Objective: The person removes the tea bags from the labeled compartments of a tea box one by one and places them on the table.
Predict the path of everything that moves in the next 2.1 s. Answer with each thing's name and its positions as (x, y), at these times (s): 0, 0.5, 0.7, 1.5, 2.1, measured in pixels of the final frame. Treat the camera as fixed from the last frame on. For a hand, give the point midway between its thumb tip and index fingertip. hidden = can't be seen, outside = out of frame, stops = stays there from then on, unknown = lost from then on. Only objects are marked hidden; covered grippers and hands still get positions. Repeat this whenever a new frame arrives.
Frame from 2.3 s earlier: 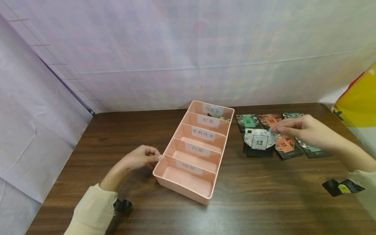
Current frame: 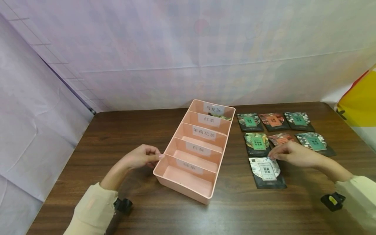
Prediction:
right hand: (273, 156) (275, 150) (274, 147) (258, 135) unknown

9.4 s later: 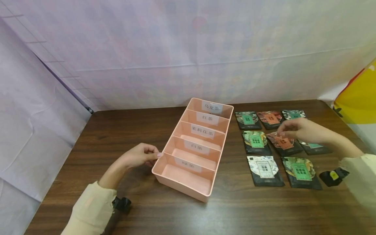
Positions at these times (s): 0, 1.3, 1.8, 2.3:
right hand: (282, 134) (226, 119) (227, 118) (228, 116)

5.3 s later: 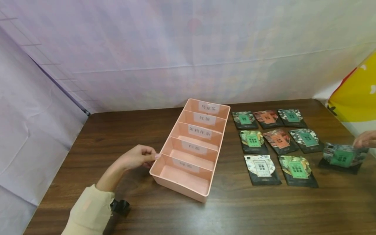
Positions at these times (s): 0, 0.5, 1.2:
dark green tea bag packet: (326, 156) (331, 169) (326, 170)

